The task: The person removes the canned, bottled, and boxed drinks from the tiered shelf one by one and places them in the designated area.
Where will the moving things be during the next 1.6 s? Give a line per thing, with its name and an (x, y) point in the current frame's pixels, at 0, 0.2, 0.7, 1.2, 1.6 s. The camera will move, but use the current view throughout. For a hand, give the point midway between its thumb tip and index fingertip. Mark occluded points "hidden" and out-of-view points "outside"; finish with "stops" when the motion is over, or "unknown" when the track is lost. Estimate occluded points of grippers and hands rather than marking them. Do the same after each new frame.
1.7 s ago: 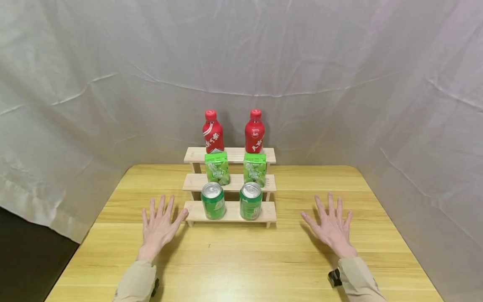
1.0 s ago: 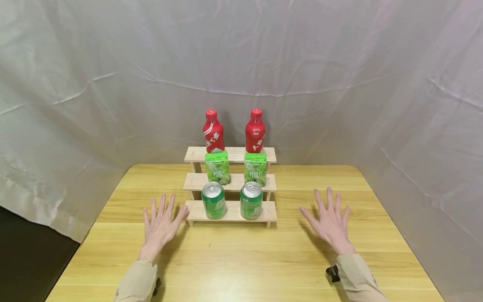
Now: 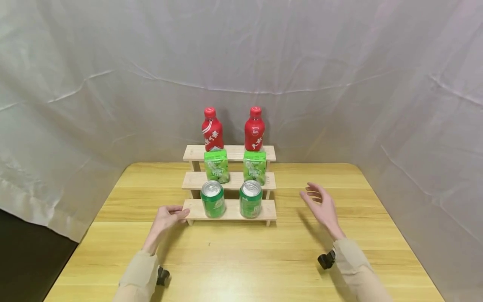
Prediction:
right hand: (306, 187) (300, 180) (288, 153) (273, 128) (262, 118)

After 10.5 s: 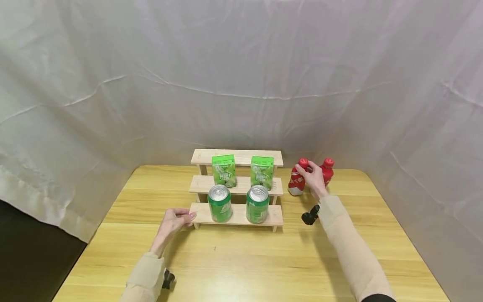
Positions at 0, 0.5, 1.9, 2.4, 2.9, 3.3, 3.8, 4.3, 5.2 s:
green drink carton: (262, 172) (262, 172) (262, 172) (262, 172) (264, 172) (276, 172) (303, 175) (325, 183) (329, 196)
right hand: (300, 164) (307, 162) (262, 164) (261, 165) (263, 164) (277, 163) (306, 166) (327, 174) (331, 187)

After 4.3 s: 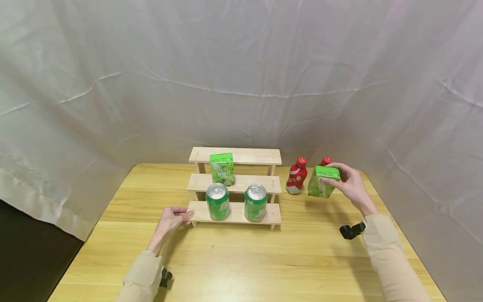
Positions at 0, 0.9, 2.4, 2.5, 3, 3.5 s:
green drink carton: (323, 182) (327, 194) (325, 196) (325, 196) (325, 196) hidden
right hand: (325, 172) (329, 186) (326, 170) (324, 167) (299, 155) (265, 148)

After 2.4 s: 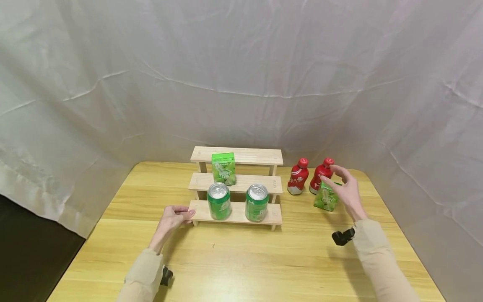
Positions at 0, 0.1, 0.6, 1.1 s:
right hand: (328, 171) (325, 168) (301, 155) (266, 149)

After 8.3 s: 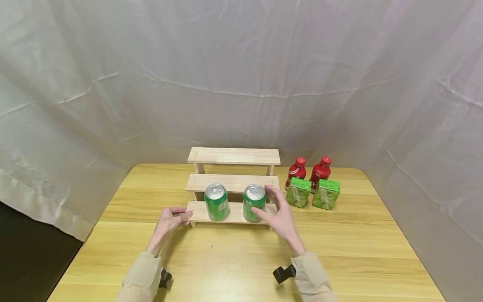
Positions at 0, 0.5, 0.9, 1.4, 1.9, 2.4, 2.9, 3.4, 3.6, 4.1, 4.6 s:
green soda can: (254, 203) (254, 204) (255, 204) (258, 205) (281, 205) (314, 206) (330, 209) stops
right hand: (261, 197) (254, 196) (254, 196) (258, 198) (282, 198) (317, 200) (333, 202) (336, 203) stops

